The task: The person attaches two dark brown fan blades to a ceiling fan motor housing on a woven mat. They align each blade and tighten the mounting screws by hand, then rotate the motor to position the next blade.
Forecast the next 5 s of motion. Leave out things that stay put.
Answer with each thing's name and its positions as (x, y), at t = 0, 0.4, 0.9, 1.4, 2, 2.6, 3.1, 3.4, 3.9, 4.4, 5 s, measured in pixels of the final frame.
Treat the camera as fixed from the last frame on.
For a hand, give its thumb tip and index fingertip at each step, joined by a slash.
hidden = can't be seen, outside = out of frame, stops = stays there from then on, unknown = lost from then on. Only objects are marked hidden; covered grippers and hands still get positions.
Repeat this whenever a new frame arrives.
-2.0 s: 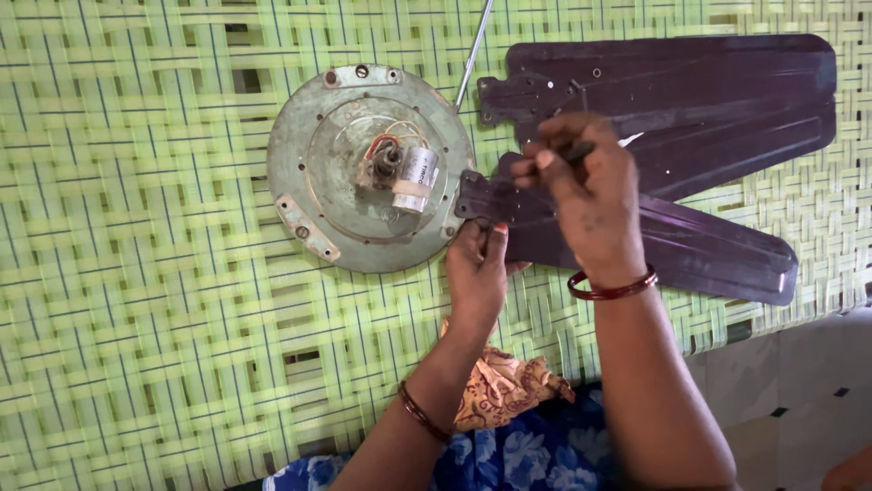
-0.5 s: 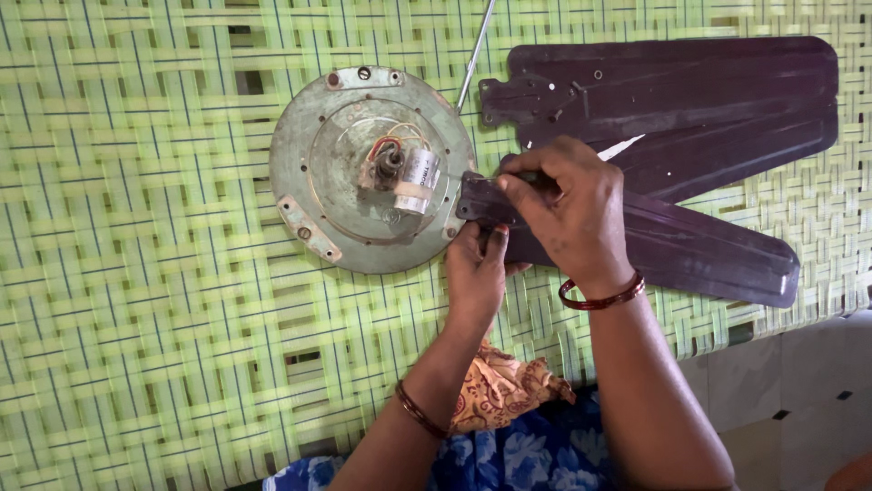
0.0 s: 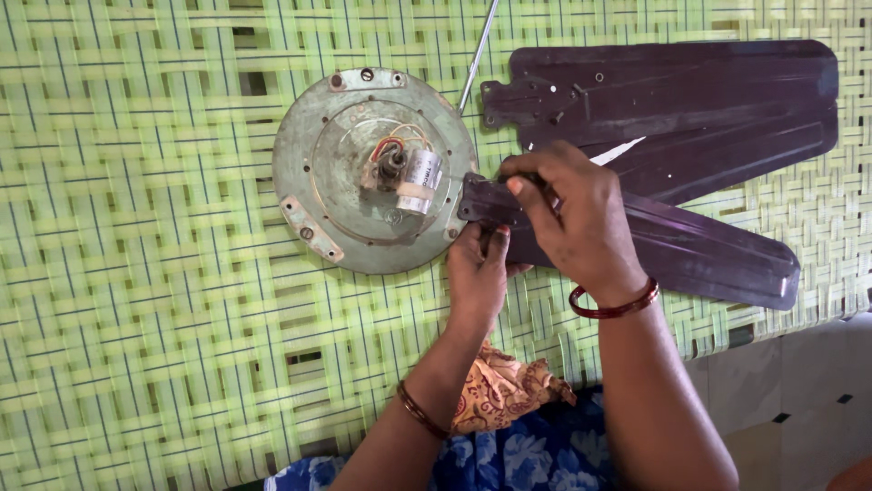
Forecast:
right hand: (517, 183)/(511, 172) (511, 177)/(518, 166) (507, 174)/(518, 162) (517, 169)/(520, 160) (508, 167)/(521, 165) (511, 172)/(517, 167) (520, 176)/(515, 162) (504, 176)/(519, 174) (523, 179)/(520, 165) (506, 164)/(537, 185) (520, 177)/(515, 158)

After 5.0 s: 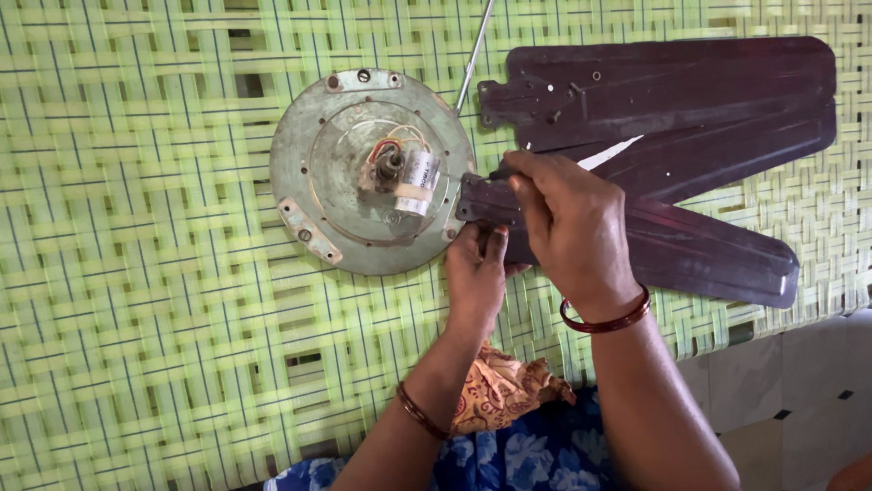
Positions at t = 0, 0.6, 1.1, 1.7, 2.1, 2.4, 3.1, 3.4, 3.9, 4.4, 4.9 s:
right hand: (518, 177)/(513, 158) (491, 181)/(509, 174) (510, 183)/(505, 166) (510, 188)/(514, 173) (513, 191)/(515, 173) (513, 186)/(511, 171) (504, 173)/(516, 176) (513, 175)/(508, 162) (499, 171)/(530, 185) (515, 181)/(508, 162) (507, 173)/(515, 166)

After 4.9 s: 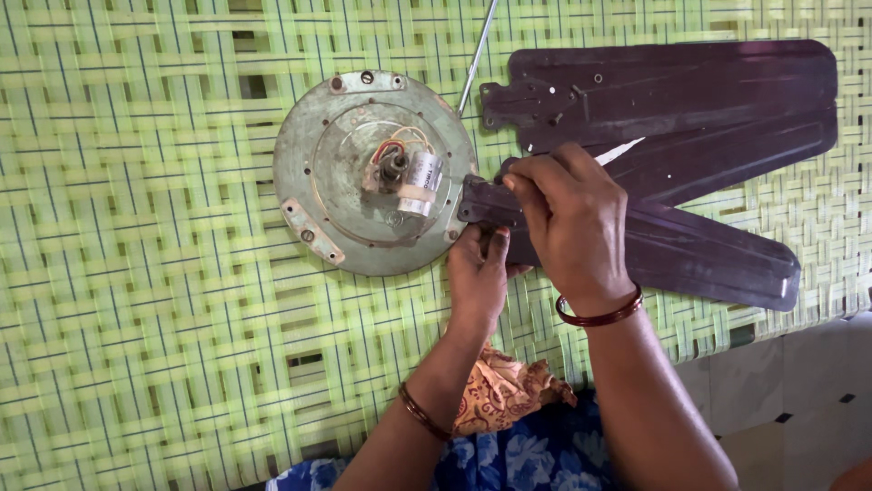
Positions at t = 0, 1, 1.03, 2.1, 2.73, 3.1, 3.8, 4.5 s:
right hand: (510, 175)/(518, 168) (501, 174)/(540, 201) (502, 173)/(541, 202) (515, 180)/(543, 208) (509, 179)/(513, 164) (514, 184)/(524, 174) (514, 175)/(528, 173) (501, 172)/(536, 214)

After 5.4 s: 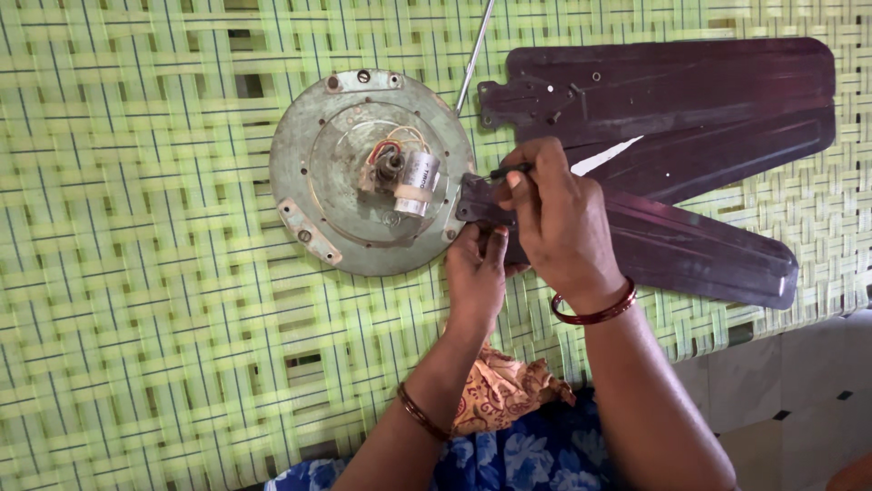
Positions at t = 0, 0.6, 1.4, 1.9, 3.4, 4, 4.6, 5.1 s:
small dark-handled screwdriver: (514, 170) (514, 173) (511, 175) (510, 175) (522, 179) (531, 167) (520, 176) (514, 179)
right hand: (512, 170)/(514, 161) (524, 174)/(522, 162) (541, 184)/(513, 159) (536, 182)/(512, 159) (499, 168)/(538, 202) (509, 161)/(534, 170) (520, 180)/(527, 172) (524, 184)/(518, 167)

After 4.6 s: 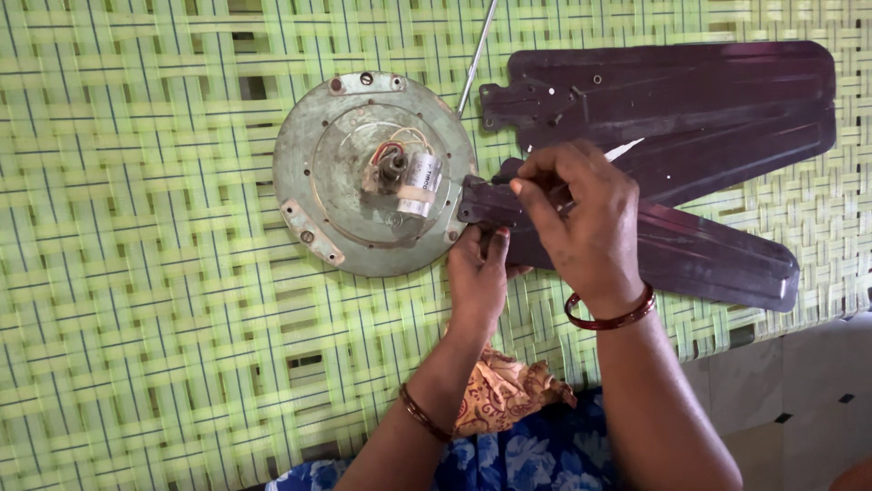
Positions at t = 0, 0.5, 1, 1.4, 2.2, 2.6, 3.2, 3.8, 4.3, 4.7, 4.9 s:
right hand: (520, 181)/(528, 174) (525, 186)/(519, 168) (505, 178)/(532, 182) (501, 171)/(535, 200) (518, 182)/(515, 166) (508, 171)/(526, 175) (517, 170)/(523, 166) (514, 186)/(519, 175) stops

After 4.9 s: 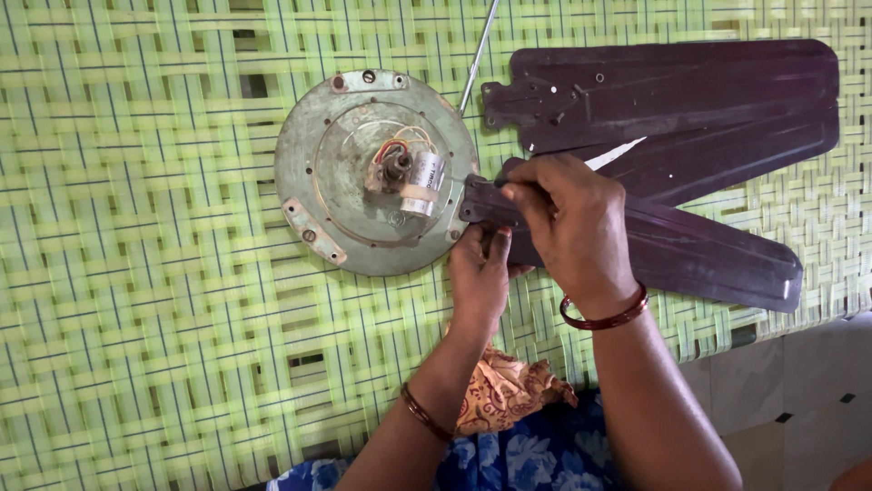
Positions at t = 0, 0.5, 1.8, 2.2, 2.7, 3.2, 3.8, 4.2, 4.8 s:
right hand: (510, 187)/(516, 175) (520, 177)/(518, 166) (513, 168)/(513, 160) (502, 172)/(494, 150) (504, 180)/(489, 162) (509, 176)/(497, 166) (501, 180)/(504, 169) (507, 180)/(495, 158) (526, 182)/(491, 156)

